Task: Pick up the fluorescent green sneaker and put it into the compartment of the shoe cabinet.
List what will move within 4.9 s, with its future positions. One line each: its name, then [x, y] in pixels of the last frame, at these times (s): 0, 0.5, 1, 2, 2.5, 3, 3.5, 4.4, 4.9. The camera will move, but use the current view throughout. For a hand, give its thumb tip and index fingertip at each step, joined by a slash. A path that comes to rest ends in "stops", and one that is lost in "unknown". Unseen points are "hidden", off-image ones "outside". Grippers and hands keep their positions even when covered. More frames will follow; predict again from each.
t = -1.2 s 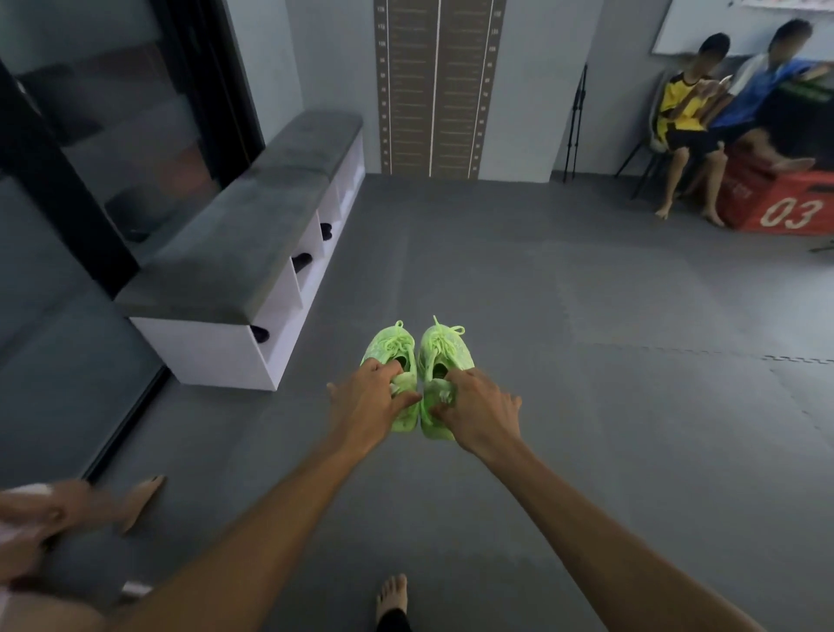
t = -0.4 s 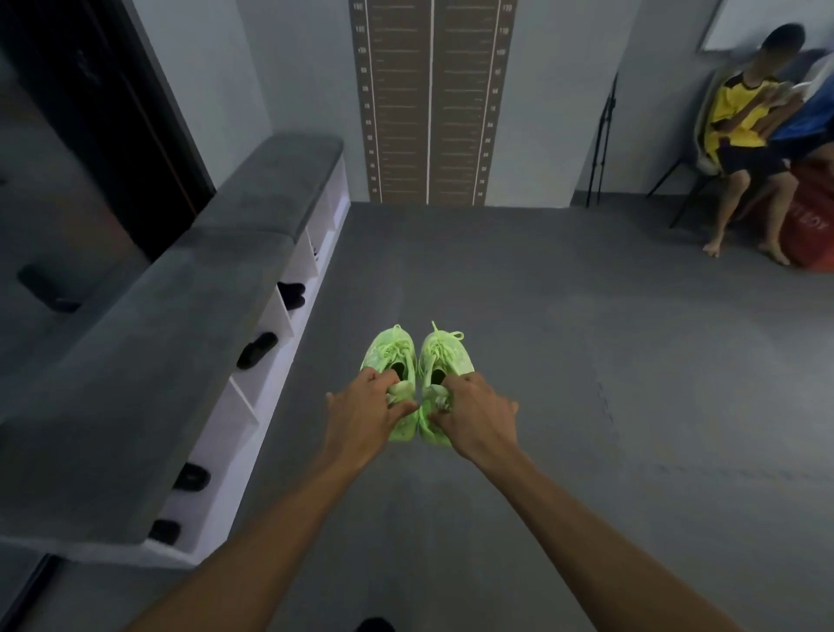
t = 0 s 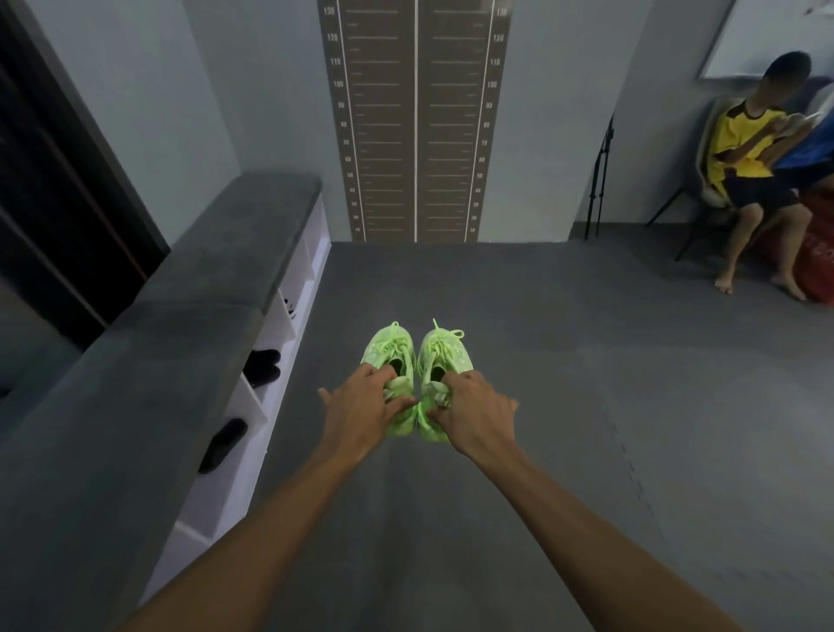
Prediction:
fluorescent green sneaker: [391, 371] [402, 211] [384, 158] [339, 126] [316, 156] [342, 202] [322, 260] [287, 285] [287, 285]
fluorescent green sneaker: [442, 375] [432, 217] [407, 158] [355, 123] [323, 148] [346, 195] [324, 251] [292, 276] [293, 275]
left hand: [417, 388]/[396, 384] [418, 224]/[405, 222] [395, 170]/[387, 162] [351, 134]/[342, 131] [334, 156]/[323, 158] [357, 201]/[349, 204] [335, 258]/[327, 262] [301, 286]/[291, 287] [300, 288]/[291, 287]
right hand: [432, 400]/[445, 392] [427, 234]/[432, 229] [404, 170]/[408, 166] [358, 133]/[357, 130] [335, 154]/[331, 153] [358, 197]/[352, 200] [335, 254]/[329, 255] [303, 281]/[299, 281] [303, 280]/[297, 279]

